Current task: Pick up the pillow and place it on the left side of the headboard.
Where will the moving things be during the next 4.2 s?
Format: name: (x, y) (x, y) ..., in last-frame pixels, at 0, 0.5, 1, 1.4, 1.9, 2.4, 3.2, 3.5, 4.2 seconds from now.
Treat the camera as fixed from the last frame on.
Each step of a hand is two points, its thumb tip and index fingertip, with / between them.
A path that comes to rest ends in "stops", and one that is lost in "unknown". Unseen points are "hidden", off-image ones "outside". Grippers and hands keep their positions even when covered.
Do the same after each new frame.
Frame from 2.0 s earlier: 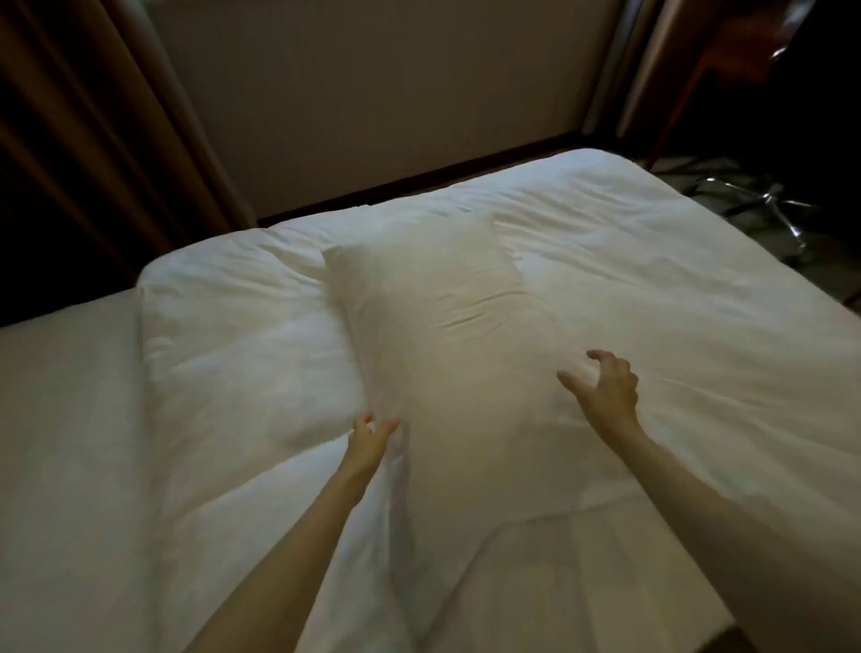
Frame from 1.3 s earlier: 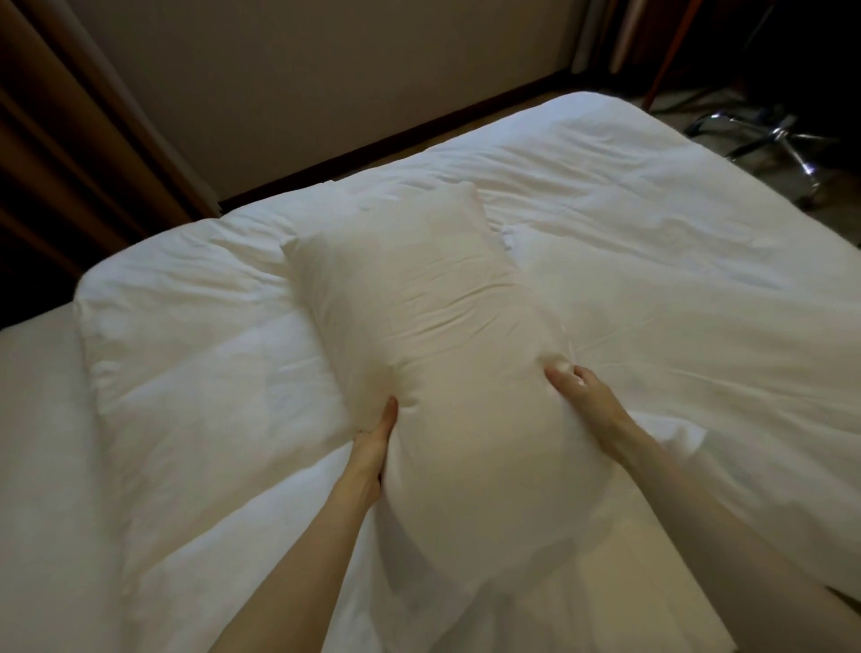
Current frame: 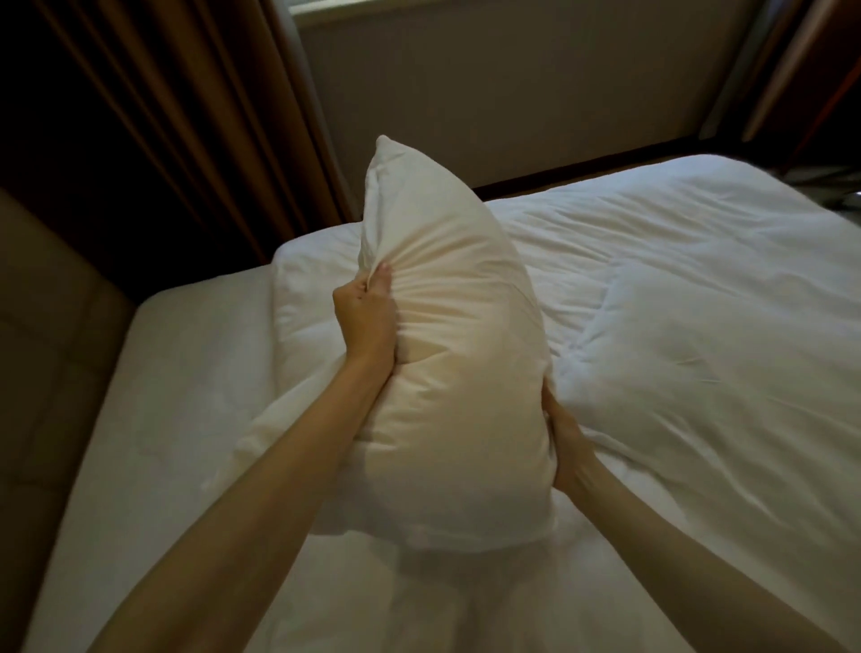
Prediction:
plump white pillow: (437, 364) (157, 423) outside outside (93, 325) (37, 305) (35, 326) (22, 315) (32, 335)
left hand: (385, 264)/(386, 296) (61, 310)/(24, 360) outside outside (31, 350)/(17, 373) outside outside outside (42, 340)/(32, 317)
right hand: (541, 377)/(507, 376) (301, 408)/(271, 420) (117, 387)/(78, 406) (102, 314)/(93, 324) (152, 347)/(181, 350) (111, 353)/(105, 358) (143, 420)/(160, 409) (126, 431)/(131, 434) (128, 325)/(143, 312)

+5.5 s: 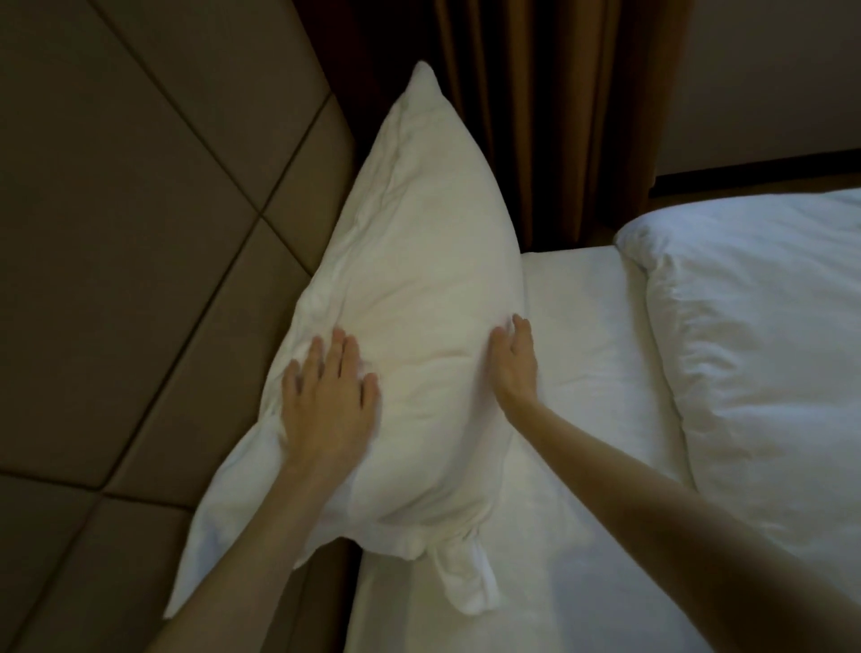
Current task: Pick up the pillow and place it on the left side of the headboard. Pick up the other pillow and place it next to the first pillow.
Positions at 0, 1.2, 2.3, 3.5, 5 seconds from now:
plump white pillow: (397, 343) (404, 343) (398, 282) stops
left hand: (363, 372)/(345, 339) (324, 354)/(319, 349) outside unknown
right hand: (502, 330)/(517, 317) (527, 376)/(523, 381) outside unknown

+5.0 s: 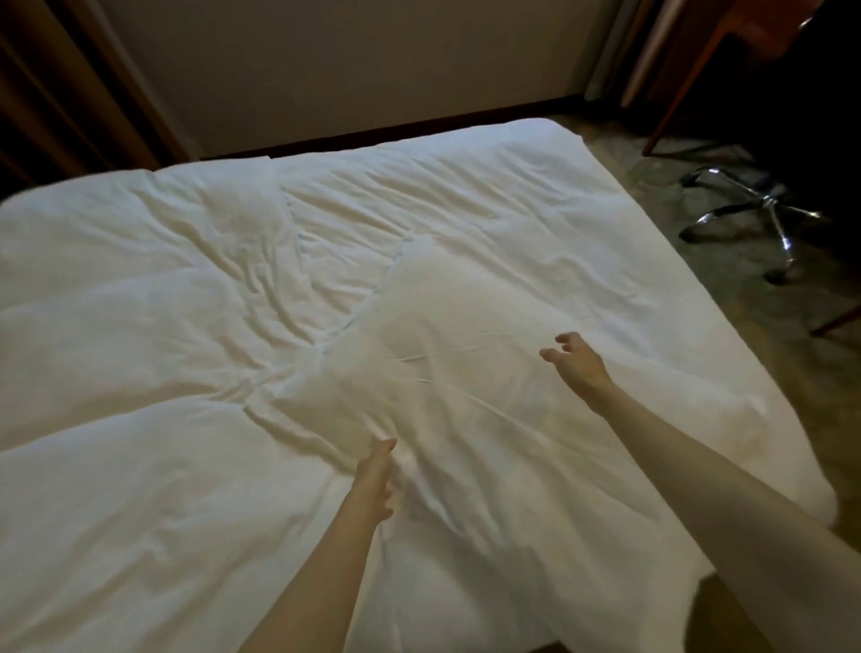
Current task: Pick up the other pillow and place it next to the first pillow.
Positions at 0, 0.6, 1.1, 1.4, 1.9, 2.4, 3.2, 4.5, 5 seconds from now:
soft white pillow with loose case: (518, 431) (518, 415) (494, 403) (447, 383) (148, 490) outside outside outside outside
left hand: (397, 441)/(391, 464) (428, 397)/(424, 411) (420, 325)/(405, 323) (344, 294)/(330, 294) outside outside outside outside outside
right hand: (541, 349)/(555, 341) (548, 365)/(579, 333) (588, 346)/(604, 356) (570, 325)/(585, 343) (349, 362)/(342, 396) (35, 413)/(56, 424) outside outside outside

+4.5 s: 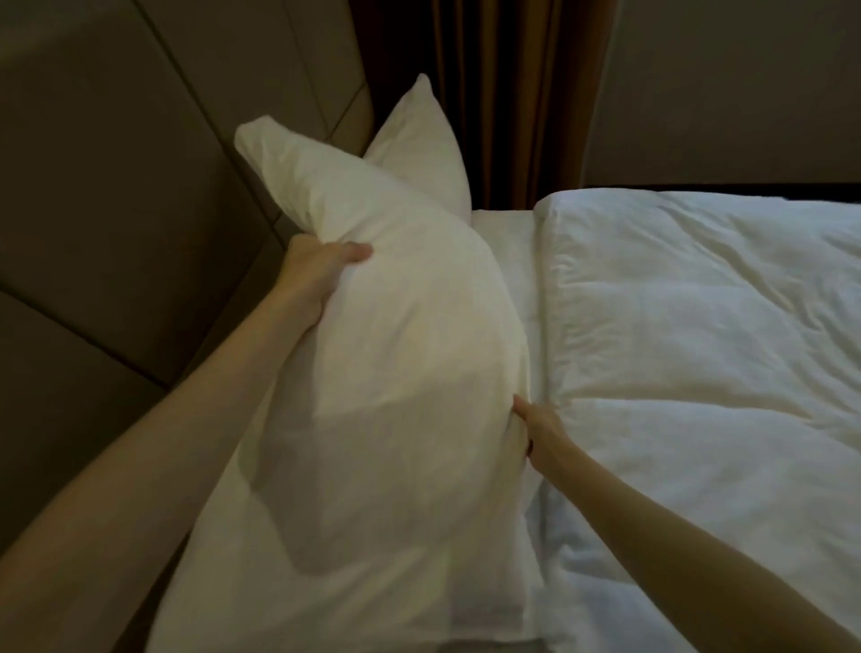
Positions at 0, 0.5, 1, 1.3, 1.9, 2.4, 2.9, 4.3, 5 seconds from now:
soft white pillow with loose case: (383, 404) (342, 410) (319, 435) (262, 463) (221, 545) (245, 521) (295, 458) (318, 406) (330, 390)
left hand: (374, 240)/(336, 237) (317, 360)/(294, 342) (262, 441)/(240, 459) (214, 420)/(201, 429) (97, 523)/(100, 555) (194, 501)/(190, 465) (306, 384)/(311, 352) (295, 262)/(273, 243) (297, 238)/(296, 228)
right hand: (506, 397)/(506, 411) (418, 432)/(419, 436) (377, 384)/(382, 359) (320, 311)/(286, 273) (267, 345)/(260, 349) (341, 354)/(342, 311) (422, 366)/(423, 355) (426, 375)/(434, 389) (442, 370)/(439, 372)

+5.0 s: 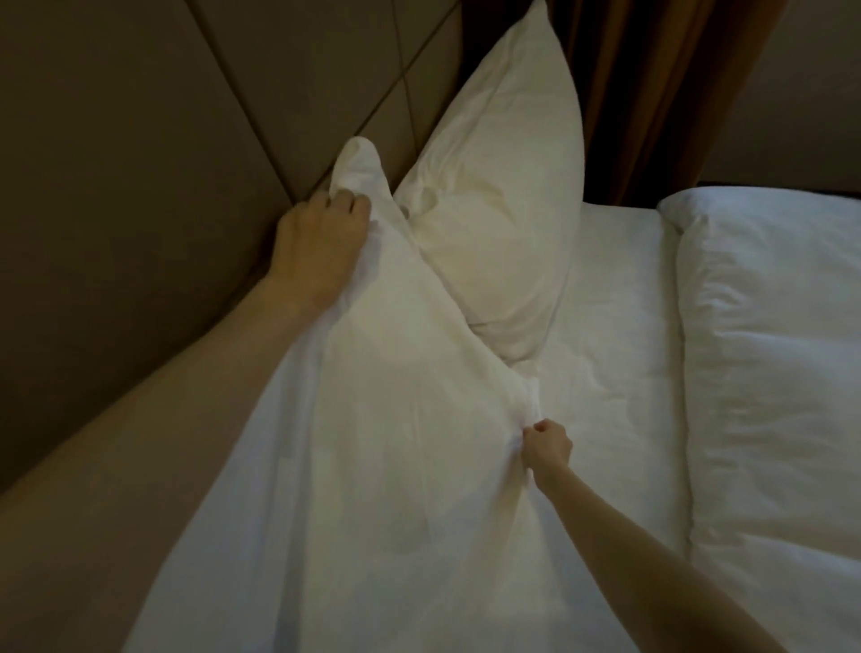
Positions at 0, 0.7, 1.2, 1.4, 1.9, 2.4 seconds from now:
soft white pillow with loose case: (370, 471) (349, 472) (333, 542) (308, 585) (267, 652) outside
left hand: (347, 228)/(348, 210) (351, 303)/(343, 248) (342, 462)/(358, 398) (305, 556)/(302, 471) outside/(98, 586) outside
right hand: (533, 439)/(527, 440) (502, 392)/(515, 384) (494, 444)/(496, 438) (434, 485)/(457, 447) (399, 638)/(440, 624) outside

